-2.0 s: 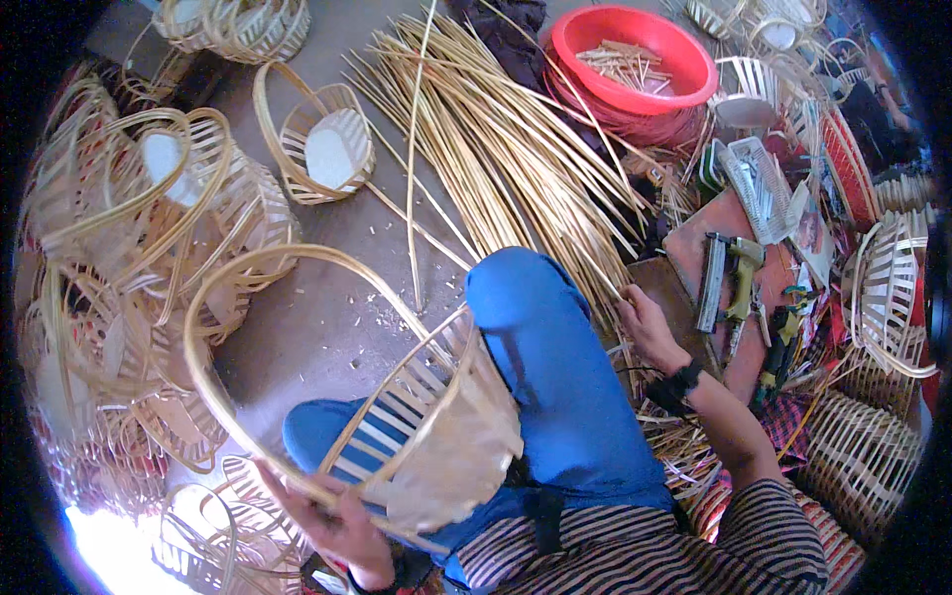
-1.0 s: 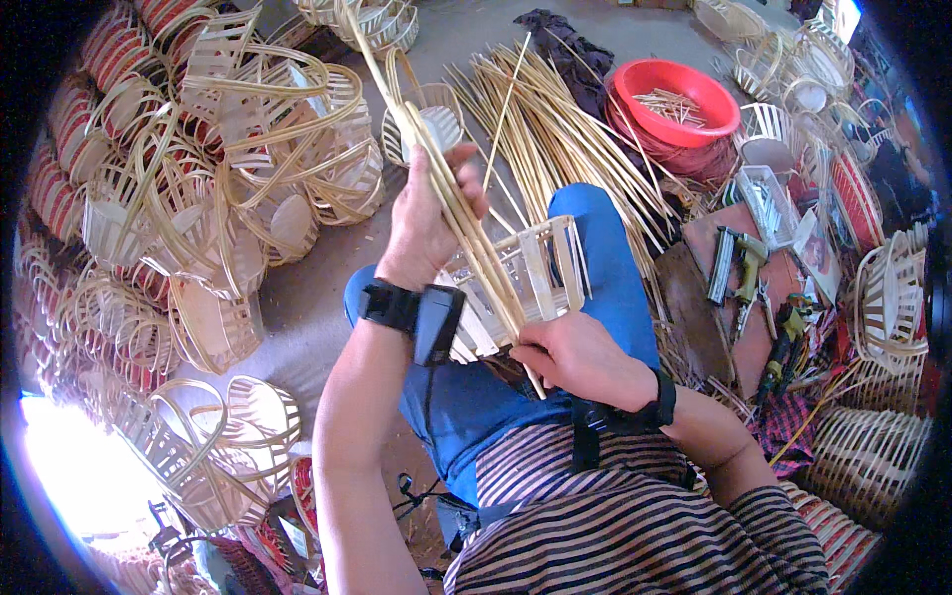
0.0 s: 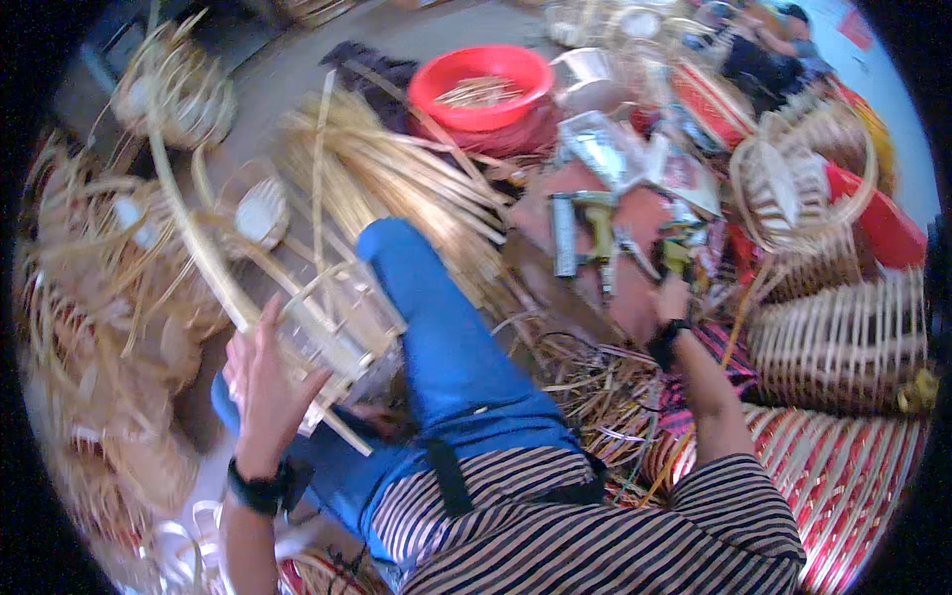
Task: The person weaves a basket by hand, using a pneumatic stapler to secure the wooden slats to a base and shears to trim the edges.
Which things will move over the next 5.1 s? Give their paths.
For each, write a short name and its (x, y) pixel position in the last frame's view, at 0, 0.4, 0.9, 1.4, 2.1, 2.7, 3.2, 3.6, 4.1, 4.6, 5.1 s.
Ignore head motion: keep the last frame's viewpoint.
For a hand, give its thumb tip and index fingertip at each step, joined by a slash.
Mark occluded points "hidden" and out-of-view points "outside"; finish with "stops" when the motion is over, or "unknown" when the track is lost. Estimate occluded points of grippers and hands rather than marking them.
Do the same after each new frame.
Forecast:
oval slatted basket with handle: (330, 330) (350, 329) (352, 320) (356, 319) (340, 337) (340, 336) (351, 349) (350, 356) (345, 363) (333, 359) (333, 316)
long bamboo strip: (205, 260) (275, 272) (274, 261) (290, 260) (291, 278) (310, 287) (294, 250) (293, 248) (284, 242) (185, 257) (175, 240)
yellow Meite pneumatic stapler with black magazine: (677, 253) (702, 251) (525, 340) (422, 384) (417, 390) (405, 406) (336, 382) (310, 390) (299, 400) (651, 268) (666, 274)
left hand: (335, 358)/(288, 280) (360, 333)/(315, 259) (366, 323)/(320, 246) (377, 318)/(323, 241) (287, 279)/(259, 236) (289, 264)/(260, 218) (280, 236)/(312, 236) (291, 238)/(315, 239) (292, 239)/(316, 240) (190, 239)/(181, 212) (184, 208)/(164, 207)
right hand: (651, 280)/(672, 265) (694, 261)/(707, 248) (556, 353)/(543, 337) (488, 382)/(468, 355) (493, 381)/(477, 355) (485, 407)/(469, 375) (464, 333)/(446, 305) (449, 326)/(429, 301) (435, 355)/(419, 325) (654, 277)/(669, 247) (656, 252)/(669, 229)

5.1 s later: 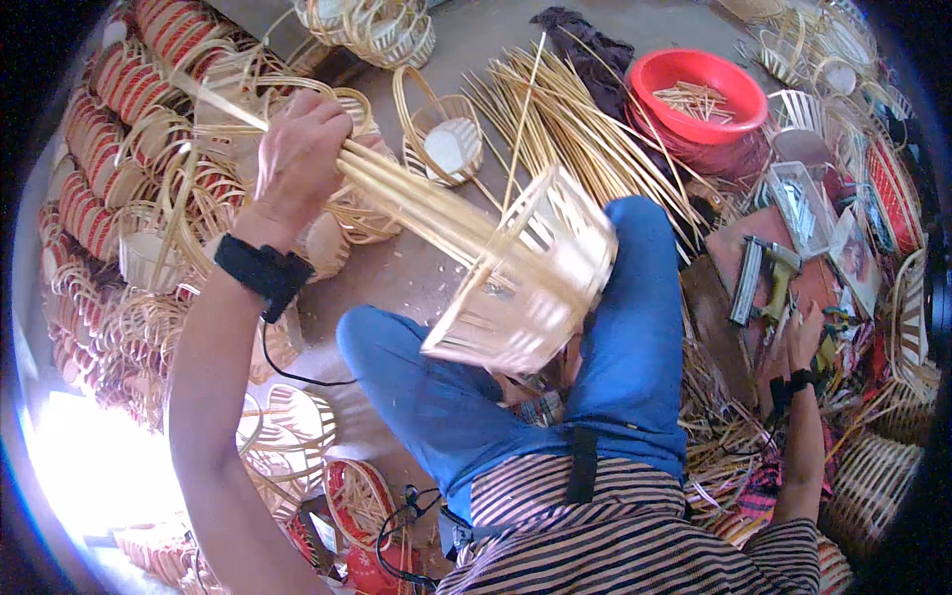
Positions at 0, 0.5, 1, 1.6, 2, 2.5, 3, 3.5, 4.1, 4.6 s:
oval slatted basket with handle: (513, 275) (555, 223) (556, 233) (571, 183) (584, 165) (517, 269) (534, 291) (529, 293) (534, 304) (486, 287)
long bamboo strip: (364, 156) (404, 175) (306, 269) (307, 285) (298, 262) (413, 119) (339, 54) (359, 164) (387, 180) (318, 105)
olive pneumatic nailer with silver magazine: (768, 277) (767, 265) (766, 331) (596, 285) (629, 264) (758, 278) (766, 269) (778, 256) stops
left hand: (381, 128)/(358, 121) (404, 186)/(417, 124) (431, 184)/(437, 138) (431, 190)/(425, 182) (418, 180)/(416, 146) (409, 119)/(445, 93) (529, 128)/(528, 101) (352, 170)/(331, 160) (387, 193)/(366, 146) (236, 223)/(232, 196)
right hand: (805, 316)/(824, 298) (774, 264)/(786, 251) (712, 299)/(705, 322) (574, 306)/(563, 250) (606, 291)/(594, 253) (779, 271)/(784, 268) (682, 135)/(672, 127) (524, 144)/(540, 136) (469, 159)/(497, 113) (446, 93)/(488, 67)

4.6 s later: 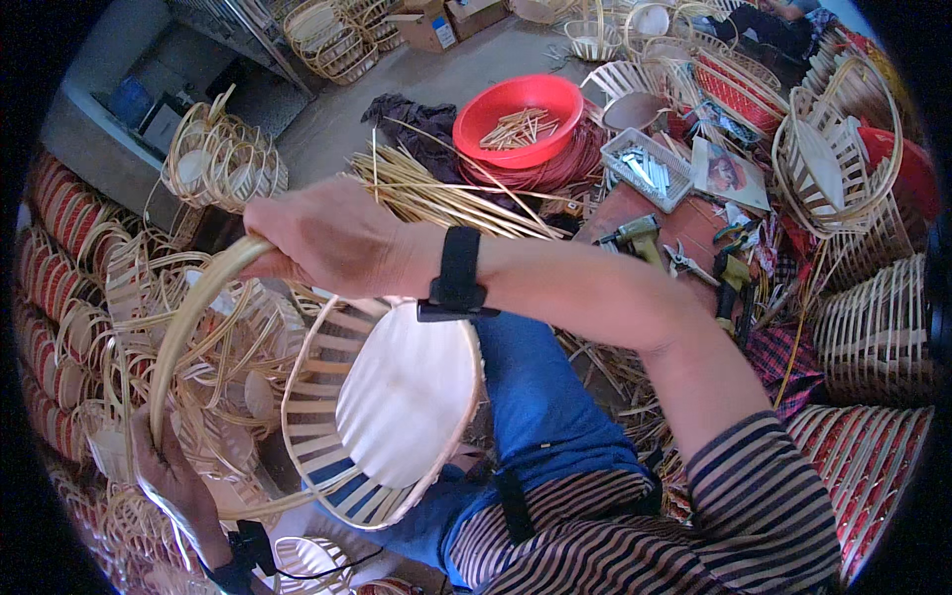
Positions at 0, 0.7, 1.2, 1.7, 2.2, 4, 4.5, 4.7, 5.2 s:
oval slatted basket with handle: (375, 402) (403, 406) (403, 408) (392, 420) (390, 425) (387, 433) (368, 455) (367, 455) (362, 461)
long bamboo strip: (193, 305) (286, 345) (292, 348) (298, 357) (298, 360) (266, 364) (282, 371) (281, 372) (245, 351)
olive pneumatic nailer with silver magazine: (637, 238) (636, 247) (624, 234) (519, 315) (483, 329) (436, 325) (436, 392) (434, 394) (412, 416)
left hand: (175, 412)/(164, 391) (253, 405)/(241, 368) (268, 391)/(257, 354) (285, 390)/(271, 353) (292, 395)/(274, 353) (264, 407)/(241, 379) (299, 391)/(246, 360) (298, 388)/(249, 357) (261, 364)/(209, 336)
right hand: (270, 268)/(293, 230) (598, 245)/(615, 215) (638, 246)/(648, 228) (535, 334)/(522, 328) (493, 347)/(471, 322) (446, 354)/(436, 329) (461, 425)/(417, 411) (455, 430)/(416, 414) (437, 393)/(418, 383)

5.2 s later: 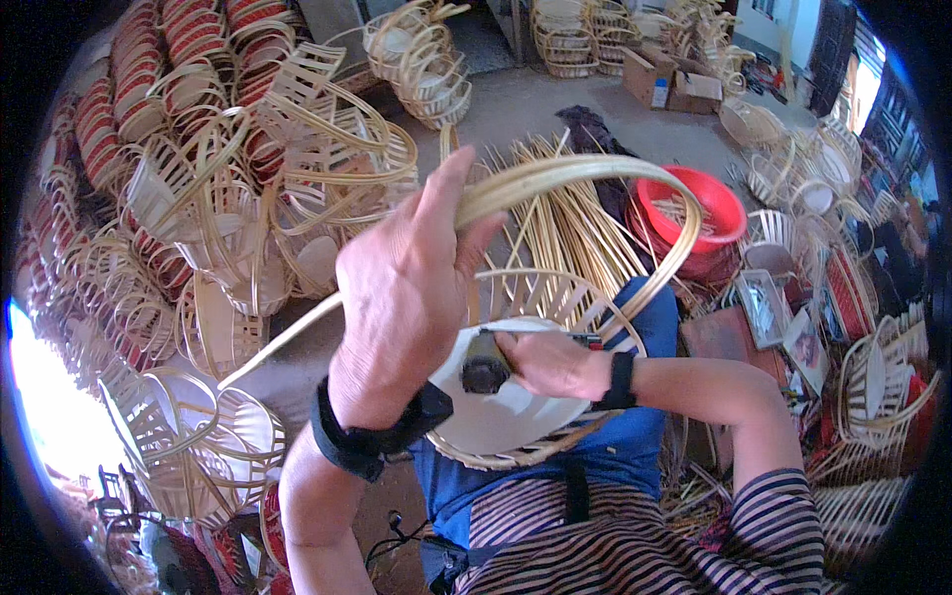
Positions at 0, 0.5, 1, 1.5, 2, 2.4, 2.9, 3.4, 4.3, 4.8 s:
oval slatted basket with handle: (528, 357) (511, 369) (499, 361) (508, 372) (509, 367) (513, 382) (525, 347) (539, 361) (511, 349) (494, 317)
long bamboo strip: (498, 186) (418, 227) (416, 248) (426, 300) (431, 298) (500, 169) (521, 191) (531, 183) (494, 129) (434, 146)
olive pneumatic nailer with silver magazine: (491, 361) (512, 382) (512, 382) (512, 382) (512, 382) (512, 382) (514, 371) (642, 327) (704, 292) (723, 363)
left hand: (498, 208)/(474, 144) (460, 220)/(426, 201) (407, 281)/(392, 241) (394, 320)/(431, 327) (413, 340)/(439, 325) (416, 329)/(421, 315) (463, 302)/(457, 316) (515, 263)/(493, 272) (429, 296)/(425, 307) (458, 259)/(441, 289)
right hand: (526, 356)/(516, 336) (440, 277)/(427, 157) (447, 252)/(465, 199) (450, 309)/(425, 234) (459, 296)/(426, 242) (433, 328)/(392, 282) (551, 380)/(534, 351) (643, 352)/(631, 308) (716, 315)/(703, 292) (724, 357)/(718, 363)

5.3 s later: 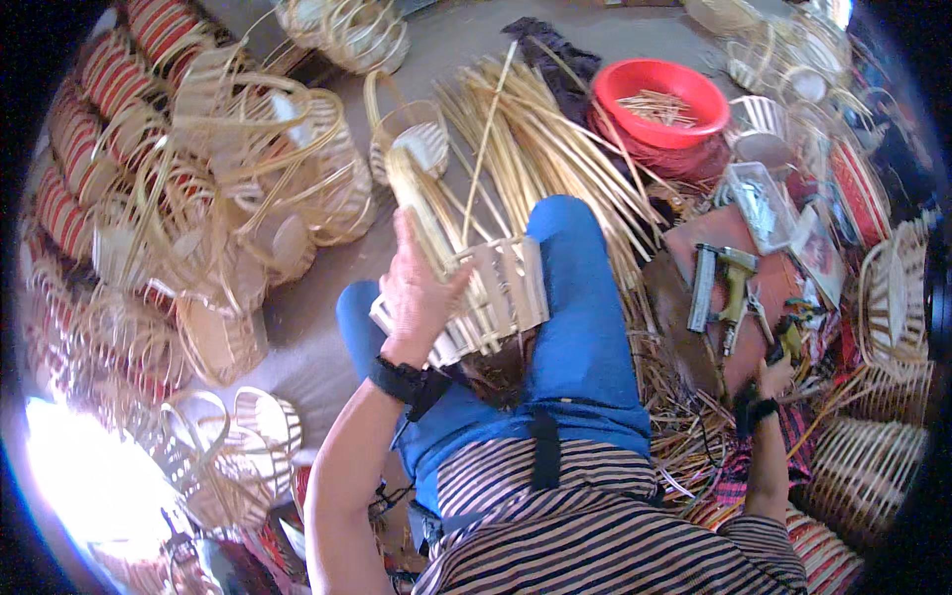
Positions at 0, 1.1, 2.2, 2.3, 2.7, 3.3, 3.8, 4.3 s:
oval slatted basket with handle: (469, 297) (484, 297) (452, 352) (451, 353) (450, 354) (435, 328) (429, 298) (441, 287)
long bamboo strip: (414, 178) (439, 203) (429, 222) (429, 224) (428, 228) (353, 171) (347, 157) (394, 161)
yellow Meite pneumatic stapler with black magazine: (784, 339) (536, 364) (508, 349) (491, 347) (474, 341) (750, 340) (785, 358) (785, 358)
left hand: (484, 253)/(429, 208) (516, 291)/(491, 218) (492, 348)/(421, 232) (492, 347)/(414, 231) (488, 349)/(412, 232) (389, 306)/(346, 226) (379, 254)/(339, 190) (430, 225)/(376, 169)
right hand: (773, 345)/(784, 337) (609, 380)/(593, 352) (582, 358)/(566, 327) (571, 355)/(553, 320) (556, 354)/(539, 319) (743, 355)/(772, 332) (744, 312)/(773, 296) (755, 309)/(771, 291)

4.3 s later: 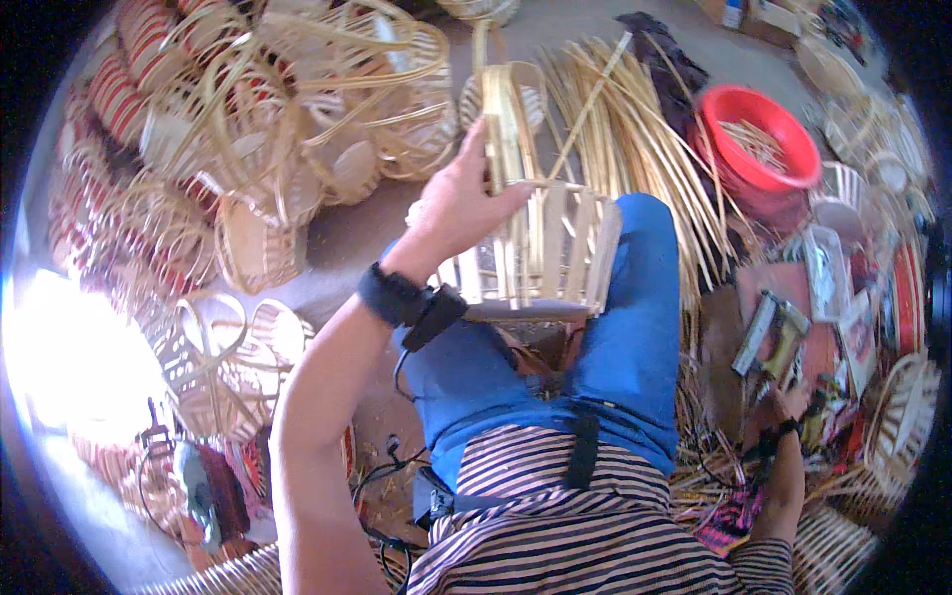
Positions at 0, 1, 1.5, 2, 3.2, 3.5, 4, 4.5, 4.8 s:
oval slatted basket with handle: (521, 245) (551, 244) (526, 225) (380, 218) (395, 255) (393, 258) (388, 247) (456, 112) (562, 71)
long bamboo strip: (509, 104) (536, 102) hidden hidden hidden hidden hidden hidden hidden
white-handled shears: (788, 379) (589, 292) (586, 322) (601, 308) (542, 249) (565, 247) (618, 299) (789, 359) (807, 374)
left hand: (529, 179)/(486, 107) (590, 151)/(523, 102) (515, 113)/(469, 78) (300, 255)/(313, 244) (313, 283)/(318, 270) (311, 284)/(314, 271) (302, 292)/(301, 279) (517, 221)/(518, 199) (554, 211)/(562, 189)
right hand: (785, 367)/(804, 357) (659, 317)/(648, 277) (635, 339)/(648, 311) (625, 343)/(592, 326) (554, 303)/(559, 321) (586, 275)/(547, 306) (621, 323)/(610, 324) (779, 356)/(798, 379) (680, 234)/(650, 220)

